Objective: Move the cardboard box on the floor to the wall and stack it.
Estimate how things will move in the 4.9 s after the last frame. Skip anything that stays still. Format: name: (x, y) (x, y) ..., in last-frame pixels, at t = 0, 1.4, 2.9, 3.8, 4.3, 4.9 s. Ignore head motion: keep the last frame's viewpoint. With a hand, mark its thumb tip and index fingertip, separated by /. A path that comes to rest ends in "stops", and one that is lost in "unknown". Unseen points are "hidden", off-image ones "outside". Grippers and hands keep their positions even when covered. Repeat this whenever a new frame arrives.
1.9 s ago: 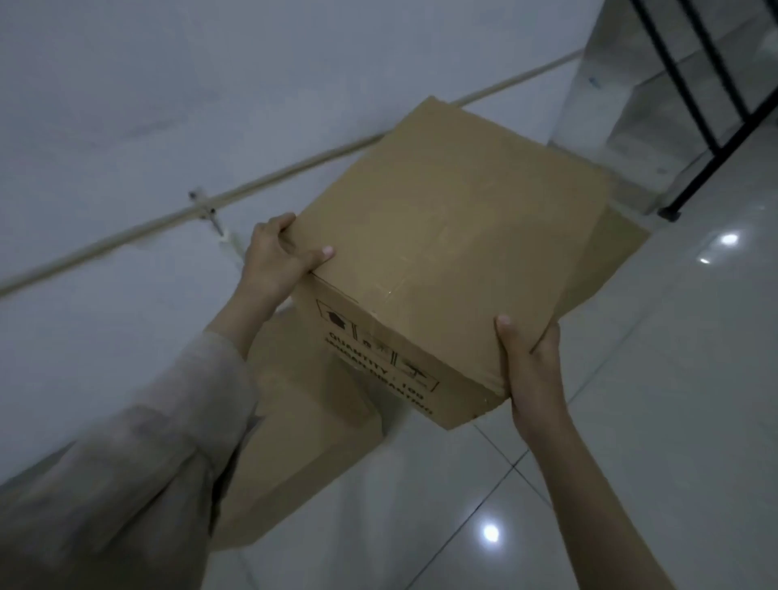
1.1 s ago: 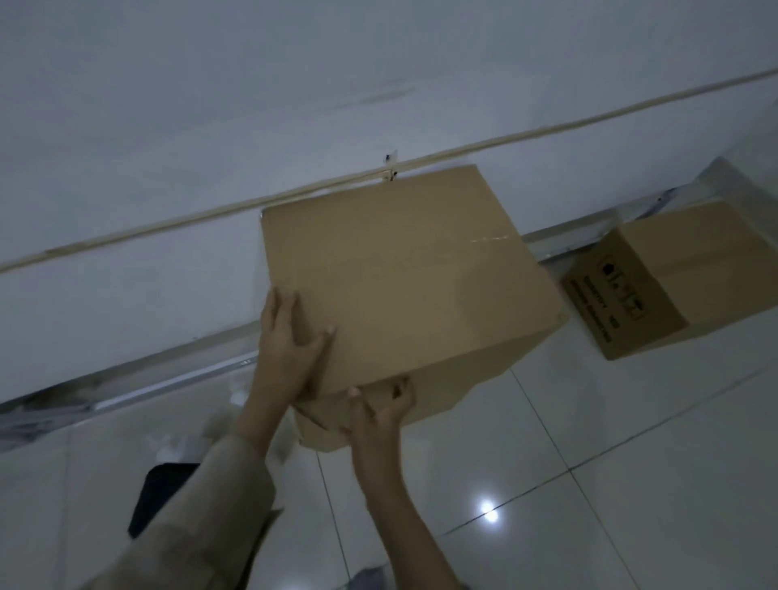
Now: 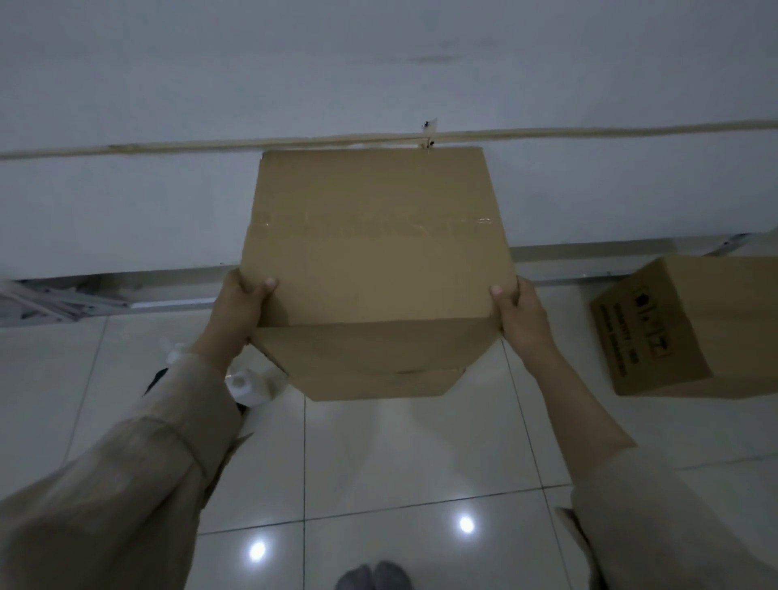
brown cardboard box with printed text: (379, 262) (347, 281) stops
taped brown cardboard box: (693, 326) (693, 326) outside outside outside (453, 104)
left hand: (273, 275)/(253, 273) outside/(777, 272) outside/(772, 252) unknown
right hand: (497, 286)/(505, 279) outside outside unknown

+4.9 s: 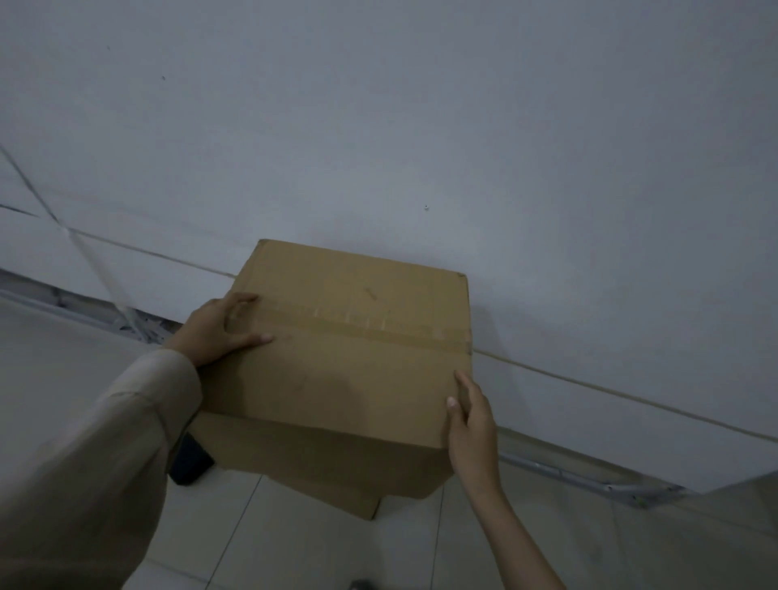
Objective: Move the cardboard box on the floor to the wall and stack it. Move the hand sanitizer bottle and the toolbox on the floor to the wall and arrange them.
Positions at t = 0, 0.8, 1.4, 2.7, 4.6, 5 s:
taped brown cardboard box: (340, 359) (272, 308) (293, 301) (257, 294) hidden hidden
white pump sanitizer bottle: hidden hidden hidden (83, 355) (302, 385) (279, 393)
left hand: (270, 338)/(257, 296) (211, 334)/(236, 301) (238, 336)/(256, 307) (34, 259)/(56, 260) (282, 394)/(287, 384) (253, 405)/(265, 400)
right hand: (453, 399)/(457, 373) (371, 355)/(407, 341) (379, 367)/(426, 335) (127, 266)/(111, 254) (280, 387)/(293, 379) (245, 409)/(255, 397)

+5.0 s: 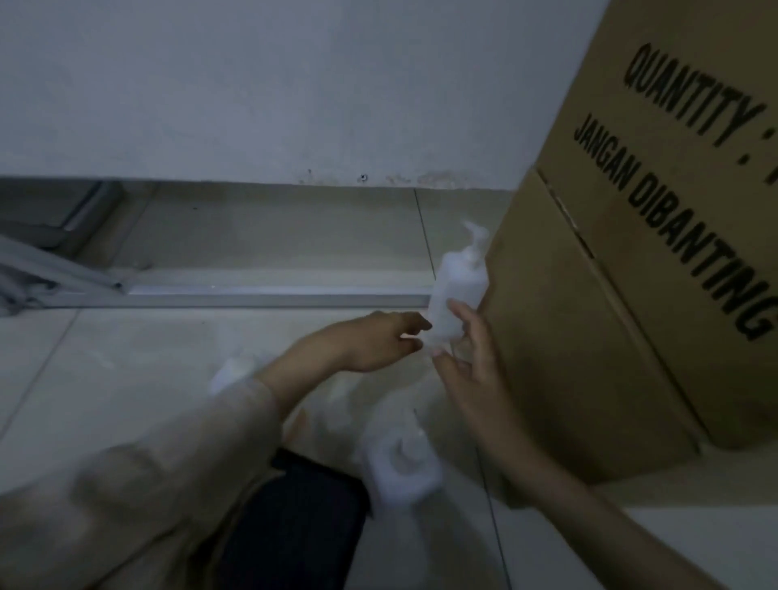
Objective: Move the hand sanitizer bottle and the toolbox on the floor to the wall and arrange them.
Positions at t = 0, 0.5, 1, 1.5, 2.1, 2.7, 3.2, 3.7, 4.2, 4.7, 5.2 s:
white pump sanitizer bottle: (402, 462) (405, 464) (475, 327) (482, 331) (476, 314) stops
pump sanitizer bottle with orange bottom: (239, 377) (239, 377) (239, 377) (239, 377) (238, 386) (463, 374) (490, 374) (481, 362) stops
black toolbox with green latch: (295, 526) (295, 526) (295, 526) (295, 526) (295, 526) (295, 526) (295, 526) (295, 526) (295, 526) (234, 557) (243, 506)
left hand: (420, 338)/(430, 319) (424, 511)/(399, 425) (483, 357)/(454, 311) (472, 351)/(438, 292) (233, 420)/(216, 362) (435, 364)/(442, 343) (438, 350)/(459, 364) (443, 293)/(461, 294) (421, 308)/(428, 307) (193, 515)/(136, 461) (233, 481)/(175, 411)
right hand: (431, 344)/(445, 299) (393, 498)/(414, 414) (455, 444)/(460, 388) (456, 438)/(453, 384) (221, 425)/(251, 346) (428, 381)/(476, 353) (466, 458)/(493, 402) (445, 440)/(490, 401) (436, 441)/(464, 400) (315, 480)/(320, 482) (302, 490)/(322, 455)

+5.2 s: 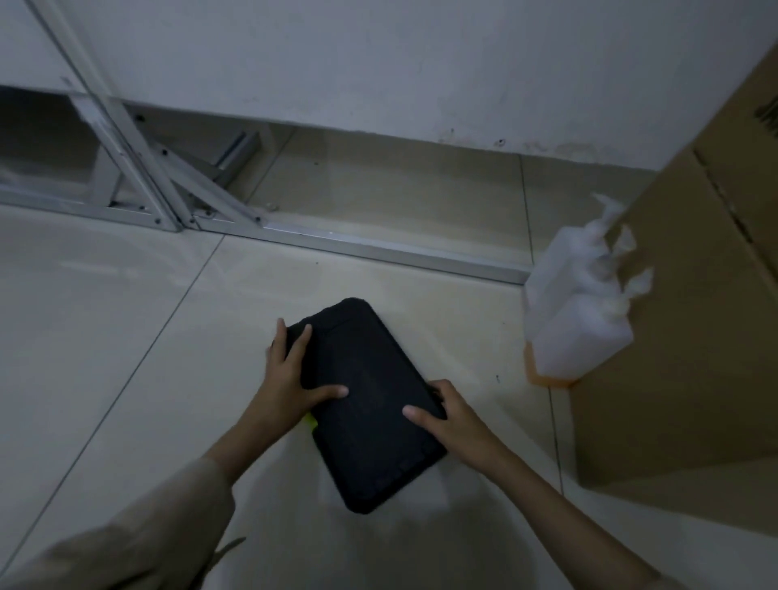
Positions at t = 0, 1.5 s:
black toolbox with green latch: (365, 401) (515, 315)
left hand: (346, 388)/(305, 324) (466, 412)/(467, 317)
right hand: (399, 410)/(413, 390) (476, 418)/(489, 347)

